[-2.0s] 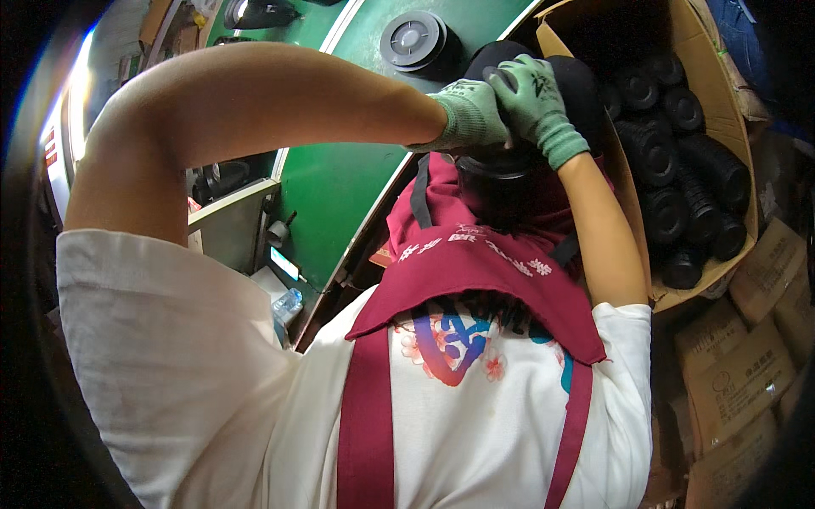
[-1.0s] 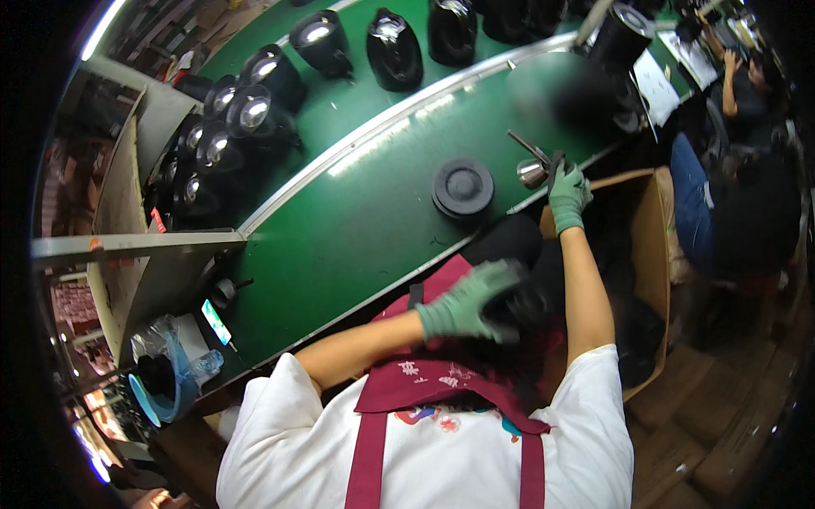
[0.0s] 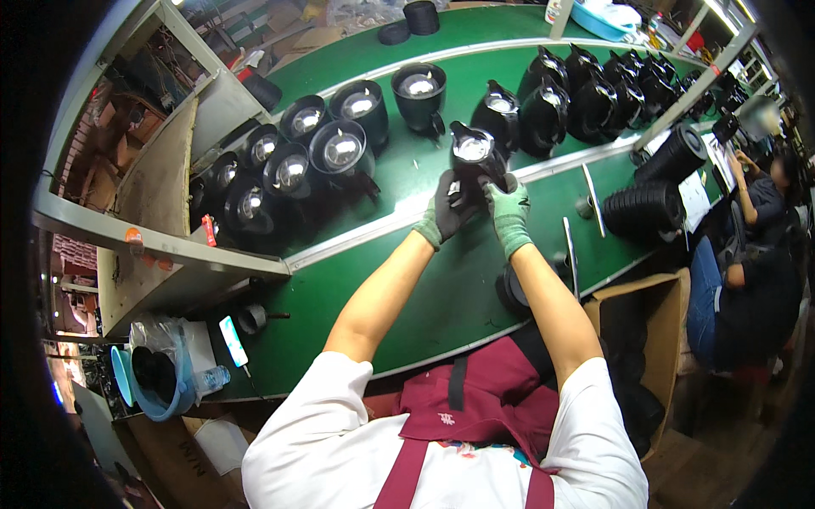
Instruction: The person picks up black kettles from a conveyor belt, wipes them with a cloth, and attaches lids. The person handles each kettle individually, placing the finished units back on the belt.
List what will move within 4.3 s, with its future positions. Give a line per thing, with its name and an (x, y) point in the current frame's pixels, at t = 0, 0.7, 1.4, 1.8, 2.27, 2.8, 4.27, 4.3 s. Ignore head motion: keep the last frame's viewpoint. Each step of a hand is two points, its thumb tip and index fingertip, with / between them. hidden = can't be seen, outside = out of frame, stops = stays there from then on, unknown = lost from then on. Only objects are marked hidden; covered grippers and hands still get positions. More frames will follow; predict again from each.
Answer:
black kettle: (475, 163) (494, 134) stops
black kettle: (419, 97) (428, 156) (482, 382) (473, 398) (439, 382) (436, 350) (511, 391) (515, 394)
round black lid: (516, 288) (516, 288) (516, 288) (516, 288) (516, 288) (545, 298) (569, 388) (571, 390)
left hand: (451, 181)/(458, 176) (413, 168)/(410, 156) (431, 380)/(453, 346) (435, 380)/(446, 347) (404, 367)/(419, 354) (403, 357)/(427, 338) (454, 349)/(467, 335) (460, 351)/(473, 333)
right hand: (479, 181)/(491, 172) (484, 234)/(508, 183) (517, 383)/(524, 361) (513, 397)/(512, 375) (507, 379)/(506, 360) (538, 323)/(560, 265) (572, 401)/(573, 357) (577, 399)/(576, 354)

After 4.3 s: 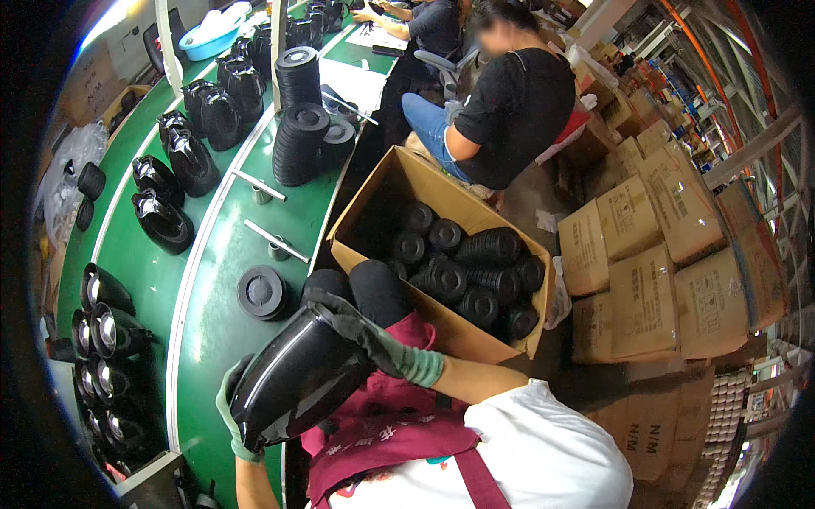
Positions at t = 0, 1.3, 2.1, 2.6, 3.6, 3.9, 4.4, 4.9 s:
black kettle: (299, 377) (304, 370) (314, 370) (315, 369) (320, 357) (375, 305) (377, 352) (365, 365)
round black lid: (341, 326) (347, 332) (371, 329) (381, 321) (376, 316) (369, 321) (359, 328) (350, 335)
left hand: (252, 388)/(256, 366) (274, 394)/(273, 369) (278, 383)/(269, 357) (275, 383)/(260, 350) (284, 368)/(268, 333) (321, 378)/(273, 340) (379, 392)/(349, 371) (375, 379)/(337, 328)
right hand: (343, 330)/(317, 299) (343, 340)/(314, 301) (342, 312)/(322, 298) (351, 295)/(327, 298) (353, 343)/(348, 306) (365, 341)/(368, 293) (380, 332)/(376, 298) (359, 356)/(339, 320)

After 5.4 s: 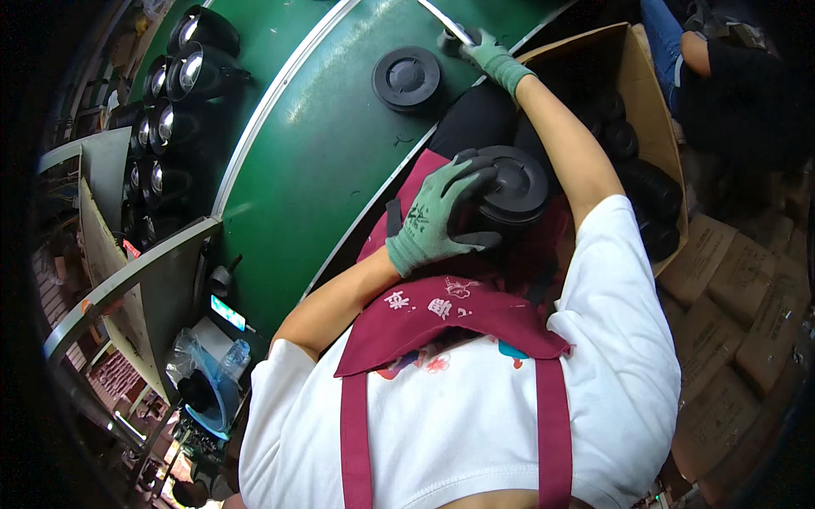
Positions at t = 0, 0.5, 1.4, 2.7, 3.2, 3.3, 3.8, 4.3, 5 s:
black kettle: (507, 204) (501, 212) (501, 212) (501, 212) (501, 212) (501, 212) (501, 212) (520, 200) (313, 27)
metal T-handle wrench: (452, 33) (520, 172) hidden (495, 168) (515, 168) (513, 172) (515, 183) (496, 44) (462, 39)
left hand: (487, 238)/(486, 170) (513, 156)/(522, 133) (535, 141)/(554, 105) (463, 162)/(490, 136) (485, 162)/(523, 150) (484, 164)/(517, 153) (517, 174)/(538, 173) (497, 247)/(529, 189) (285, 34)/(314, 26)
right hand: (457, 48)/(477, 31) (543, 185)/(545, 149) (430, 208)/(436, 180) (511, 148)/(525, 149) (527, 189)/(529, 202) (523, 193)/(522, 204) (493, 202)/(502, 218) (495, 65)/(500, 77) (363, 28)/(358, 12)

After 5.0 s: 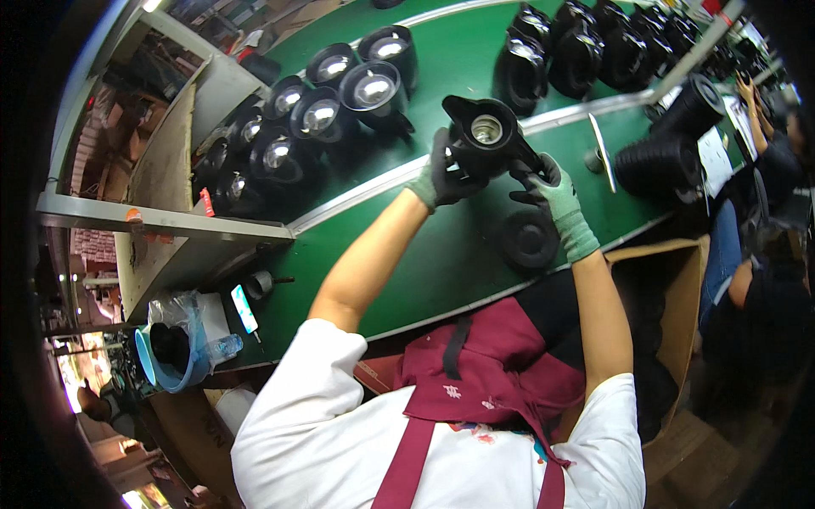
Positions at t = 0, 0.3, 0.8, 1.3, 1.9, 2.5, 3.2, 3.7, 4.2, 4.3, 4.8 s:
black kettle: (484, 140) (495, 102) (498, 86) stops
black kettle: (388, 53) (388, 53) (388, 53) (455, 22) (533, 333) (483, 342) (430, 287) (463, 328) (466, 333) (470, 342) (515, 355)
round black lid: (528, 238) (528, 238) (528, 238) (528, 238) (528, 238) (528, 238) (531, 230) (537, 339) (545, 361) (543, 361) (591, 389)
left hand: (463, 132)/(484, 139) (471, 97)/(496, 105) (456, 67)/(435, 41) (441, 74)/(456, 58) (456, 334)/(472, 310) (439, 340)/(460, 316) (399, 310)/(420, 301) (427, 333)/(442, 307) (420, 308)/(431, 290) (435, 315)/(445, 298) (464, 318)/(483, 301)
right hand: (525, 177)/(526, 157) (506, 124)/(515, 122) (529, 184)/(537, 164) (538, 259)/(557, 217) (558, 378)/(593, 346) (548, 363)/(552, 338) (512, 243)/(529, 199) (536, 368)/(555, 304) (538, 381)/(555, 326) (542, 380)/(556, 334) (571, 383)/(598, 338)

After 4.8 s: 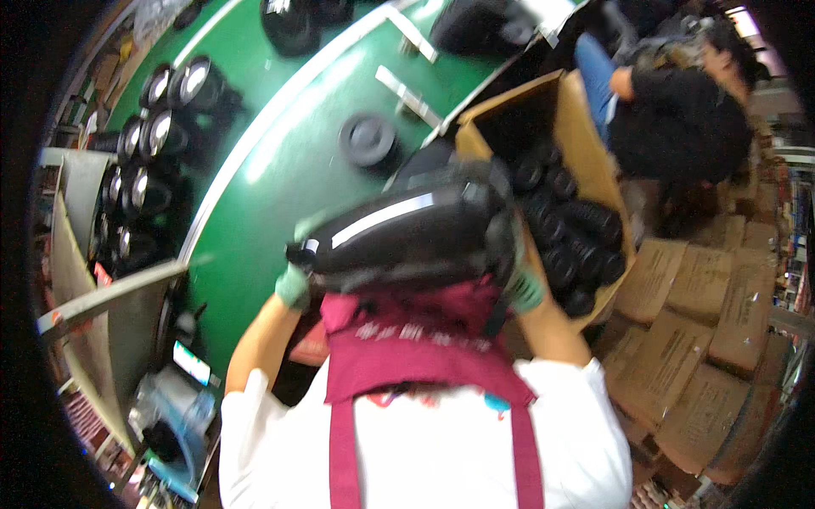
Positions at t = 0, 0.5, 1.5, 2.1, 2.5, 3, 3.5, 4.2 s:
black kettle: (401, 239) (391, 247) (395, 239) (483, 220) (512, 258) (484, 232) (451, 244) (447, 254)
metal T-handle wrench: (407, 99) (407, 99) (407, 99) (407, 99) (407, 99) (407, 99) (410, 108) (464, 217)
round black lid: (497, 227) (488, 227) (493, 230) (497, 220) (499, 213) (502, 206) (453, 225) (455, 231)
left hand: (337, 235)/(348, 211) (334, 235)/(345, 195) (334, 237)/(345, 214) (447, 300)/(442, 241) (477, 334)/(478, 295) (422, 280)/(417, 218) (442, 277)/(437, 209) (455, 200)/(457, 187)
right hand: (463, 227)/(460, 168) (464, 207)/(454, 164) (468, 245)/(480, 188) (475, 238)/(501, 201) (489, 243)/(499, 215) (509, 224)/(509, 171) (417, 116)/(431, 95) (488, 220)/(483, 184)

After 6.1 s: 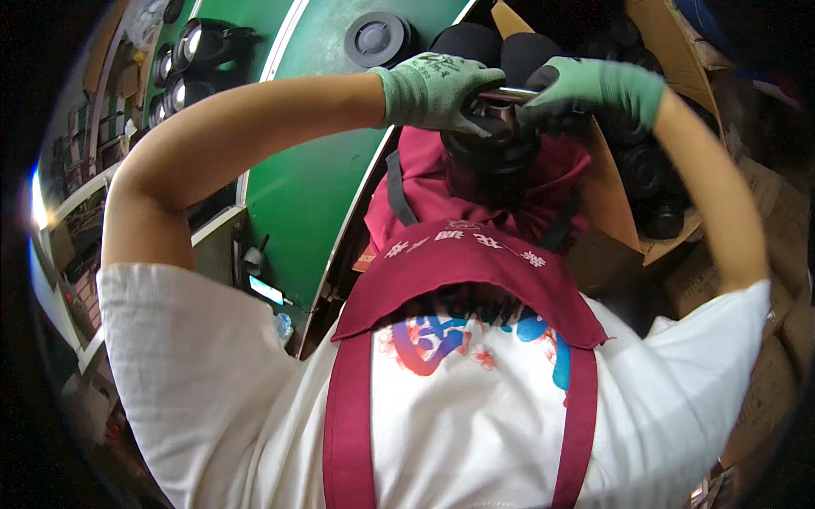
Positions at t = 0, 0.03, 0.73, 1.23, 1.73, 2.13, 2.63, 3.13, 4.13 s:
black kettle: (490, 163) (490, 163) (490, 163) (505, 154) (355, 33) outside outside stops
black kettle: (209, 43) (209, 43) (209, 43) (209, 43) (209, 43) (209, 43) (215, 40) (280, 102) (328, 170)
metal T-handle wrench: (504, 103) (505, 101) (470, 114) outside outside stops
round black lid: (490, 137) (490, 137) (490, 137) (501, 122) hidden hidden hidden hidden hidden
left hand: (483, 133)/(497, 87) (480, 135)/(496, 88) (461, 145)/(519, 127) (468, 182)/(492, 101) (296, 59)/(289, 47) outside (237, 41)/(219, 42) (245, 126)/(243, 99) (331, 205)/(332, 176)
right hand: (520, 126)/(537, 123) (520, 128)/(535, 130) (463, 153)/(475, 169) (510, 5)/outside outside outside outside (353, 94)/(306, 92) (376, 74)/(365, 22)

